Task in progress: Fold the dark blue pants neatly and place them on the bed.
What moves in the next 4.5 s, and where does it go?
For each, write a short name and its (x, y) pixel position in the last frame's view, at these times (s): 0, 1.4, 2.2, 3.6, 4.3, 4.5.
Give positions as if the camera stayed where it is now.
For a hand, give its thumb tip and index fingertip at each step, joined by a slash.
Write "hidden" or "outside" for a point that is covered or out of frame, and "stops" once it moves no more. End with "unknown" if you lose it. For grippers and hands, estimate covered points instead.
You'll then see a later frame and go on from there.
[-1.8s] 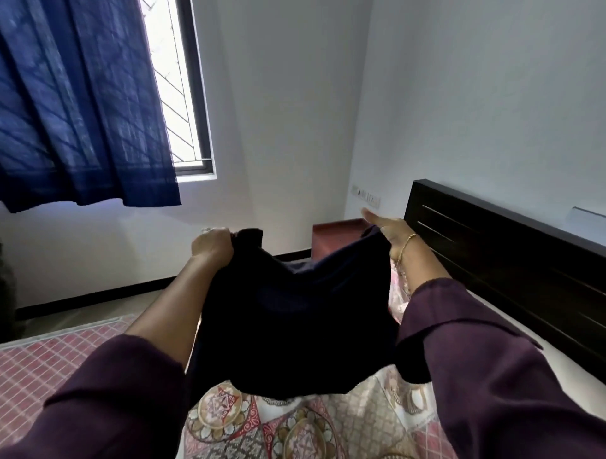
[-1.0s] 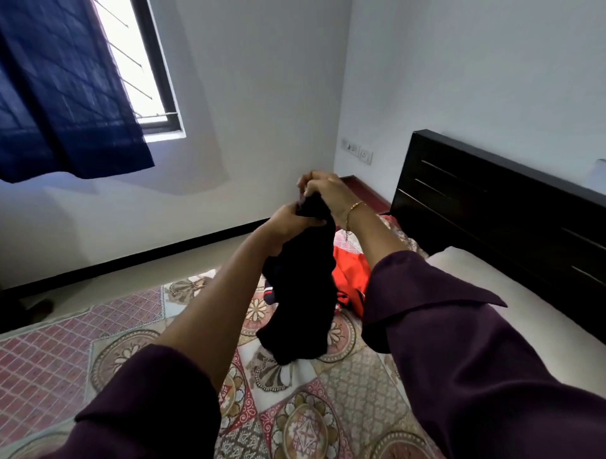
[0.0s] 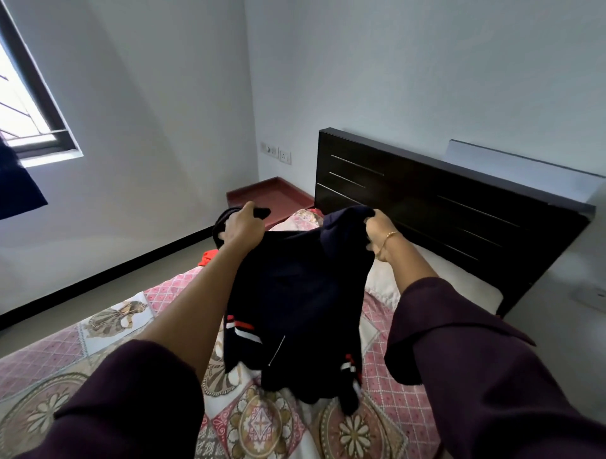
dark blue shirt with striped cuffs: (298, 298) (303, 433) (318, 399) (317, 391) (321, 374) (319, 375)
left hand: (253, 224)/(259, 214) (270, 428)/(260, 425) (260, 336)/(246, 345) (277, 317)/(267, 316) (302, 304)/(296, 299) (318, 342)/(309, 342)
right hand: (367, 219)/(356, 213) (367, 436)/(359, 435) (393, 338)/(401, 341) (350, 324)/(351, 324) (348, 307)/(348, 304) (320, 329)/(323, 331)

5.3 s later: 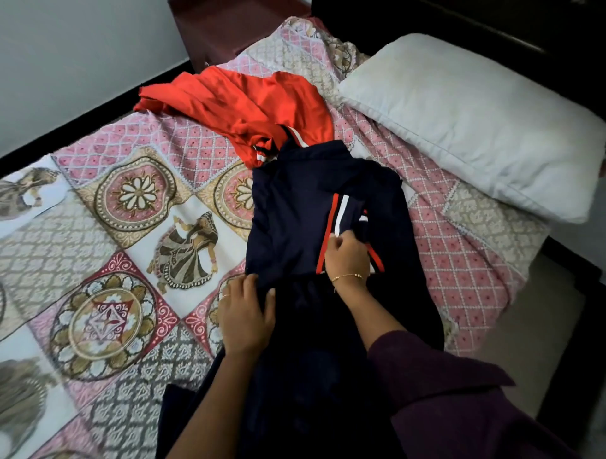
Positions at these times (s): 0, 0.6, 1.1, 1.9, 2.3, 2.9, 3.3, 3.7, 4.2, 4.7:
dark blue shirt with striped cuffs: (317, 298) (325, 332) (321, 358) (336, 379) (332, 375) (338, 386) (341, 397) (346, 417) outside (348, 435)
left hand: (273, 290)/(258, 284) (232, 450)/(214, 416) outside outside outside outside outside outside outside outside
right hand: (332, 232)/(336, 242) (249, 315)/(243, 320) (259, 383)/(261, 383) outside/(291, 458) (353, 458)/(347, 441) outside outside outside outside outside

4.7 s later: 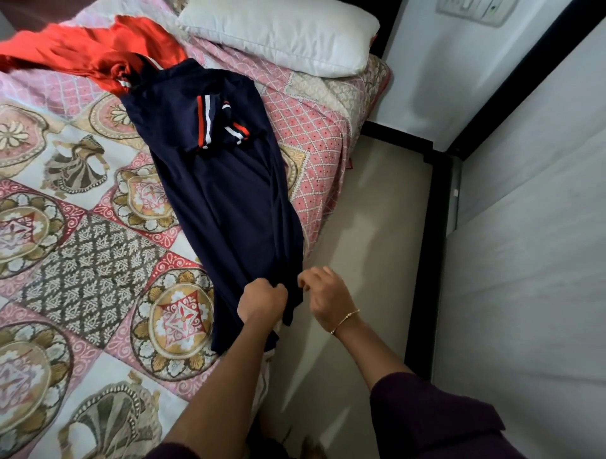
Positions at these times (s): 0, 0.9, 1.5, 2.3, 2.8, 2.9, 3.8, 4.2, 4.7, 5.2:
dark blue shirt with striped cuffs: (229, 194) (213, 164) (223, 154) (216, 174) (224, 178) (217, 176) (224, 194) (234, 209) (234, 216) (232, 218)
left hand: (274, 282)/(275, 296) (241, 152)/(246, 151) (199, 116)/(193, 115) (259, 188)/(253, 204) (249, 206)/(253, 220) (277, 216)/(268, 227) (216, 277)/(204, 288) (199, 334)/(202, 335) (232, 335)/(221, 344) (213, 343)/(207, 356)
right hand: (309, 284)/(300, 286) (266, 151)/(264, 140) (228, 150)/(239, 155) (273, 210)/(279, 219) (299, 216)/(298, 224) (289, 225)/(288, 233) (304, 271)/(303, 276) (319, 276)/(316, 285) (320, 286)/(320, 295) (325, 289)/(326, 298)

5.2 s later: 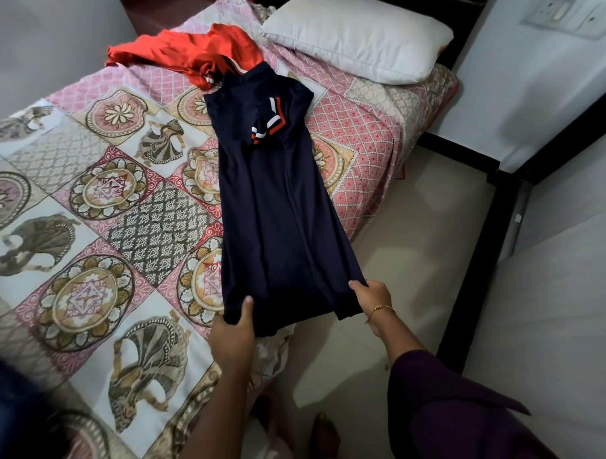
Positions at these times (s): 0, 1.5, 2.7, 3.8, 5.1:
dark blue shirt with striped cuffs: (276, 203) (266, 158) (261, 122) (265, 142) (262, 135)
left hand: (242, 308)/(235, 319) (226, 202)/(222, 218) (234, 146)/(221, 162) (277, 113)/(281, 111) (272, 116)/(269, 118)
right hand: (351, 284)/(350, 293) (317, 191)/(329, 201) (298, 126)/(309, 136) (314, 118)/(310, 113) (267, 125)/(265, 127)

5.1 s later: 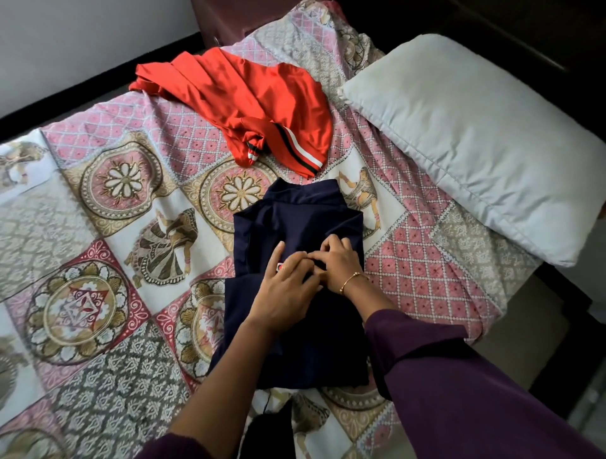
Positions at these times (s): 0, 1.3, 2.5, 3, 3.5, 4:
dark blue shirt with striped cuffs: (298, 289) (295, 283) (297, 302) (297, 256) (299, 223) (297, 229)
left hand: (318, 281)/(313, 276) (245, 283)/(219, 288) (228, 344)/(224, 357) (226, 239)/(230, 241) (288, 205)/(261, 189) (277, 215)/(261, 192)
right hand: (310, 263)/(307, 255) (338, 285)/(357, 287) (354, 348)/(378, 341) (366, 241)/(361, 243) (313, 201)/(335, 188) (315, 213)/(334, 198)

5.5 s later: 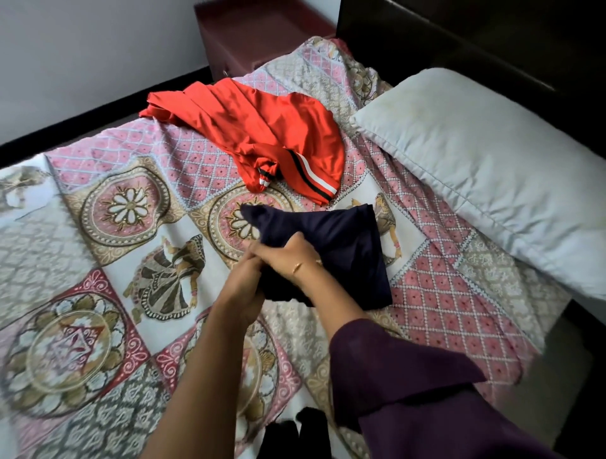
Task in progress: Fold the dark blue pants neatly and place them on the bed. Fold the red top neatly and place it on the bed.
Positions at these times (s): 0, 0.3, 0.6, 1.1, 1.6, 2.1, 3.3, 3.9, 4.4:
dark blue shirt with striped cuffs: (327, 254) (236, 265) (29, 341) (90, 411) (54, 449) outside outside hidden hidden
red top: (260, 133) (260, 133) (260, 133) (260, 133) (260, 133) (260, 133) (247, 131) outside (451, 101)
left hand: (267, 256)/(283, 248) (152, 287)/(145, 263) outside outside outside outside (286, 224)/(264, 201) outside unknown
right hand: (239, 240)/(279, 242) (184, 258)/(197, 247) outside (41, 439)/(106, 382) outside/(38, 450) (72, 429)/(82, 407) (295, 174)/(296, 150) unknown

